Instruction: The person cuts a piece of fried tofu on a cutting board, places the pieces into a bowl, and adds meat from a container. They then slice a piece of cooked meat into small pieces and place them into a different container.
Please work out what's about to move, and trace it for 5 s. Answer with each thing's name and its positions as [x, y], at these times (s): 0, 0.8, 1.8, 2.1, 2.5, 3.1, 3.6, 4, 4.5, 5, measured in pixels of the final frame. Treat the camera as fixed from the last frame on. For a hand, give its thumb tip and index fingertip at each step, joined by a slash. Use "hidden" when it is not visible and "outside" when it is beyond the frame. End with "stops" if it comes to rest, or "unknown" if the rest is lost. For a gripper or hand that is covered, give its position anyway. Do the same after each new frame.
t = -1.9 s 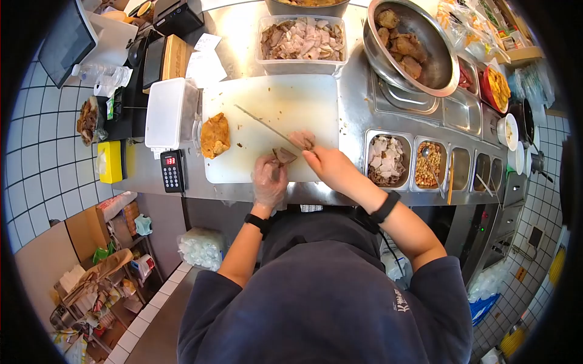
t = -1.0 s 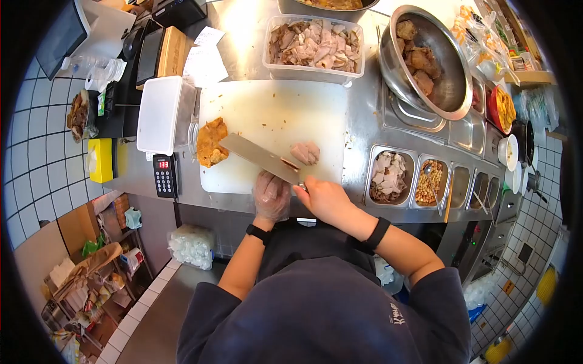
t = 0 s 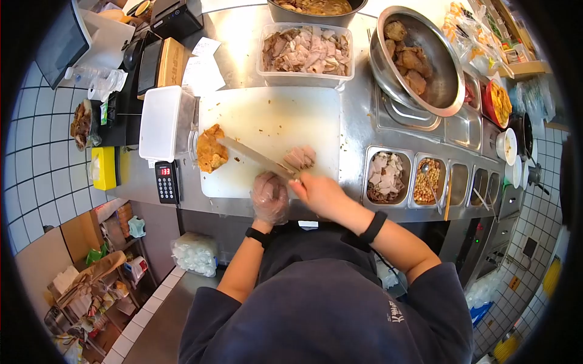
steel cleaver knife: [262, 160] [271, 175] [277, 173] [271, 148] [302, 156] [279, 177] [285, 165] [272, 144] [276, 153] [260, 153]
right hand: [295, 182]/[308, 185] [302, 201]/[320, 201] [307, 195]/[321, 198] [300, 171]/[310, 176] [332, 187]/[339, 198] [308, 206]/[326, 206] [316, 189]/[329, 192] [304, 173]/[317, 179] [305, 176]/[318, 180] [291, 175]/[306, 177]

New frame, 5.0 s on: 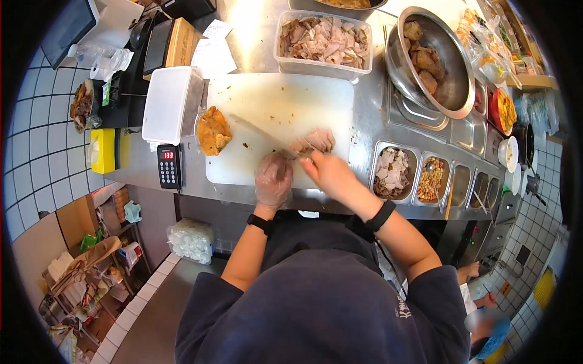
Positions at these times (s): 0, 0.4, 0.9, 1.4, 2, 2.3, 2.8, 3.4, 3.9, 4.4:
steel cleaver knife: [271, 140] [270, 144] [288, 155] [290, 150] [297, 155] [285, 158] [287, 156] [315, 141] [301, 157] [305, 162]
chunk of cooked meat: [284, 157] [284, 159] [285, 157] [288, 156] [285, 157] [282, 158] [284, 158] [261, 156] [280, 161] [282, 162]
left hand: [289, 164]/[286, 161] [288, 163]/[284, 158] [288, 164]/[285, 157] [288, 164]/[285, 159] [287, 164]/[285, 159] [287, 164]/[285, 158] [286, 165]/[285, 158] [256, 161]/[255, 157] [283, 170]/[284, 162] [277, 169]/[278, 164]
right hand: [302, 164]/[316, 167] [300, 171]/[314, 174] [319, 182]/[332, 188] [322, 174]/[334, 180] [328, 181]/[338, 189] [315, 184]/[329, 189] [316, 181]/[330, 185] [343, 174]/[347, 186] [326, 191]/[333, 200] [323, 198]/[328, 208]

